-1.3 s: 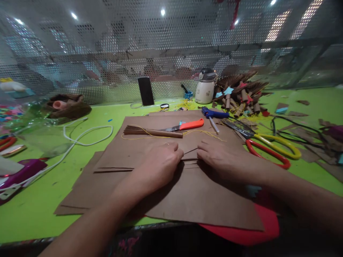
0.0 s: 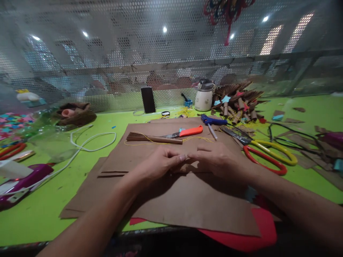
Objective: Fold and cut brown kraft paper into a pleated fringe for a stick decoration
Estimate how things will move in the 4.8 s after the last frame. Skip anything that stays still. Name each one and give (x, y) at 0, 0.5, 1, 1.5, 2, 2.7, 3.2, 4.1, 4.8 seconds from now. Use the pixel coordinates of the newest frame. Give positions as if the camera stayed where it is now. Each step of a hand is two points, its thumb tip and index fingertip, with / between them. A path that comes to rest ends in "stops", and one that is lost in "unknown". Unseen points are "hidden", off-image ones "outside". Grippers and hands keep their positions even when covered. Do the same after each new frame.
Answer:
pleated brown kraft paper strip: (188, 161) (191, 159) (192, 158) (192, 158) (193, 157) (202, 160) (187, 158) (189, 163) (191, 161)
left hand: (191, 156)/(177, 170) (191, 159)/(185, 172) (192, 162)/(194, 166) (190, 161)/(186, 172) (190, 161)/(183, 172) (193, 168)/(191, 176) (185, 147)/(188, 148) (186, 164)/(185, 167) (182, 164)/(181, 171)
right hand: (193, 167)/(188, 162) (196, 159)/(192, 158) (196, 157)/(199, 163) (196, 157)/(200, 162) (198, 152)/(206, 158) (205, 166)/(195, 162) (196, 160)/(198, 169) (194, 164)/(191, 167) (200, 164)/(203, 170)

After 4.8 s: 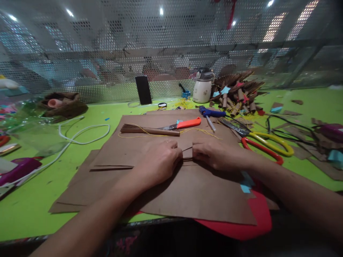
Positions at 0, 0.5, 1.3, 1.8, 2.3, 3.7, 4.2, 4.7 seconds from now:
pleated brown kraft paper strip: (188, 153) (187, 154) (185, 154) (188, 154) (188, 153) (184, 149) (187, 146) (155, 125)
right hand: (197, 156)/(200, 162) (206, 161)/(201, 164) (199, 149)/(195, 154) (199, 147)/(191, 144) (184, 146)/(190, 151) (187, 143)/(191, 148) (190, 137)/(194, 144) (193, 145)/(191, 144)

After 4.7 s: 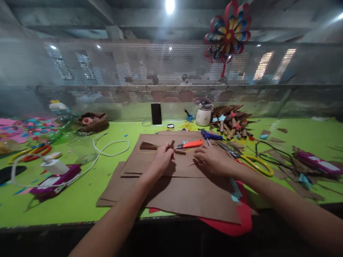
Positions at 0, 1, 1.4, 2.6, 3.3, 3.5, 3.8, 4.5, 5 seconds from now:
pleated brown kraft paper strip: (171, 145) (175, 152) (175, 152) (180, 159) (180, 159) (180, 159) (180, 160) (184, 162) (181, 159)
small brown kraft paper square: (197, 161) (200, 164) (201, 164) (199, 174) (199, 176) (199, 176) (199, 177) (198, 176) (199, 173)
left hand: (176, 150)/(177, 152) (190, 154)/(184, 159) (190, 156)/(186, 158) (197, 162)/(192, 170) (196, 161)/(185, 172) (196, 162)/(184, 171) (196, 163)/(183, 171) (199, 162)/(187, 173) (196, 161)/(184, 170)
right hand: (198, 161)/(196, 161) (200, 153)/(199, 153) (200, 154)/(203, 154) (198, 163)/(195, 162) (200, 164)/(197, 164) (200, 164)/(197, 165) (199, 164)/(196, 164) (195, 163)/(199, 165) (198, 156)/(201, 160)

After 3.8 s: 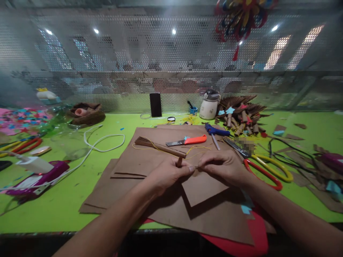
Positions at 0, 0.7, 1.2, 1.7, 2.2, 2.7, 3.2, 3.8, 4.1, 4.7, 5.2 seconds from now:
pleated brown kraft paper strip: (180, 163) (184, 165) (180, 162) (181, 162) (179, 159) (173, 156) (177, 160) (182, 165) (183, 167) (184, 171) (181, 174)
small brown kraft paper square: (203, 186) (201, 183) (202, 179) (202, 179) (204, 173) (202, 167) (204, 175) (200, 179) (200, 179) (196, 180) (195, 181)
left hand: (199, 168)/(183, 177) (203, 166)/(188, 179) (199, 165)/(184, 176) (200, 163)/(189, 176) (200, 167)/(193, 176) (194, 160)/(182, 169) (198, 169)/(195, 175) (195, 169)/(190, 175) (189, 171)/(186, 175) (180, 170)/(183, 174) (179, 170)/(179, 174)
right hand: (202, 167)/(199, 167) (198, 166)/(203, 168) (202, 157)/(205, 162) (199, 158)/(200, 161) (205, 153)/(206, 158) (207, 147)/(206, 157) (209, 168)/(201, 165) (195, 169)/(196, 175) (195, 169)/(194, 173) (198, 169)/(199, 175) (204, 172)/(205, 175)

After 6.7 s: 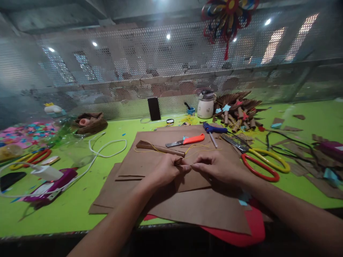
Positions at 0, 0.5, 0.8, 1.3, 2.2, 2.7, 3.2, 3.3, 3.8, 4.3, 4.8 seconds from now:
pleated brown kraft paper strip: (178, 162) (175, 161) (180, 166) (180, 167) (179, 166) (172, 156) (166, 150) (165, 149) (180, 164) (184, 169) (183, 171)
small brown kraft paper square: (193, 179) (193, 177) (196, 175) (199, 175) (200, 171) (196, 165) (193, 159) (195, 173) (193, 177) stops
left hand: (192, 167)/(190, 173) (192, 168)/(184, 175) (194, 167)/(187, 177) (191, 167)/(184, 179) (192, 165)/(188, 176) (188, 158)/(180, 164) unknown
right hand: (193, 166)/(193, 172) (196, 164)/(194, 168) (194, 164)/(193, 168) (196, 162)/(199, 165) (197, 157)/(201, 160) (206, 142)/(205, 148) (200, 158)/(199, 163) (197, 161)/(197, 166) (193, 167)/(194, 171) (194, 168)/(195, 173) (200, 168)/(201, 172)

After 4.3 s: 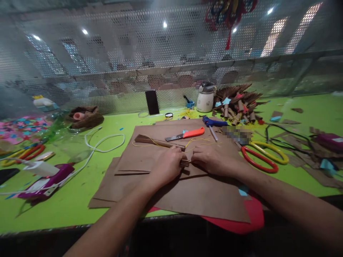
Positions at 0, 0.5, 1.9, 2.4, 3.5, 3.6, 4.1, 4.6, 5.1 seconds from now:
pleated brown kraft paper strip: (184, 163) (183, 164) (178, 156) (183, 160) (181, 160) (180, 159) (174, 152) (176, 154) (180, 155)
small brown kraft paper square: (194, 169) (194, 170) (192, 169) (195, 170) (198, 165) (198, 164) (197, 158) (200, 164) (199, 170)
left hand: (182, 163)/(185, 166) (177, 164)/(180, 168) (191, 158)/(187, 167) (191, 162)/(187, 172) (190, 157)/(186, 167) (190, 156)/(185, 165) (188, 153)/(183, 160) (195, 161)/(195, 167) (188, 153)/(191, 156)
right hand: (194, 161)/(195, 166) (200, 161)/(202, 165) (197, 163)/(192, 160) (197, 161)/(198, 167) (197, 153)/(201, 156) (199, 151)/(203, 154) (201, 144)/(202, 149) (204, 164)/(194, 161) (195, 162)/(196, 166)

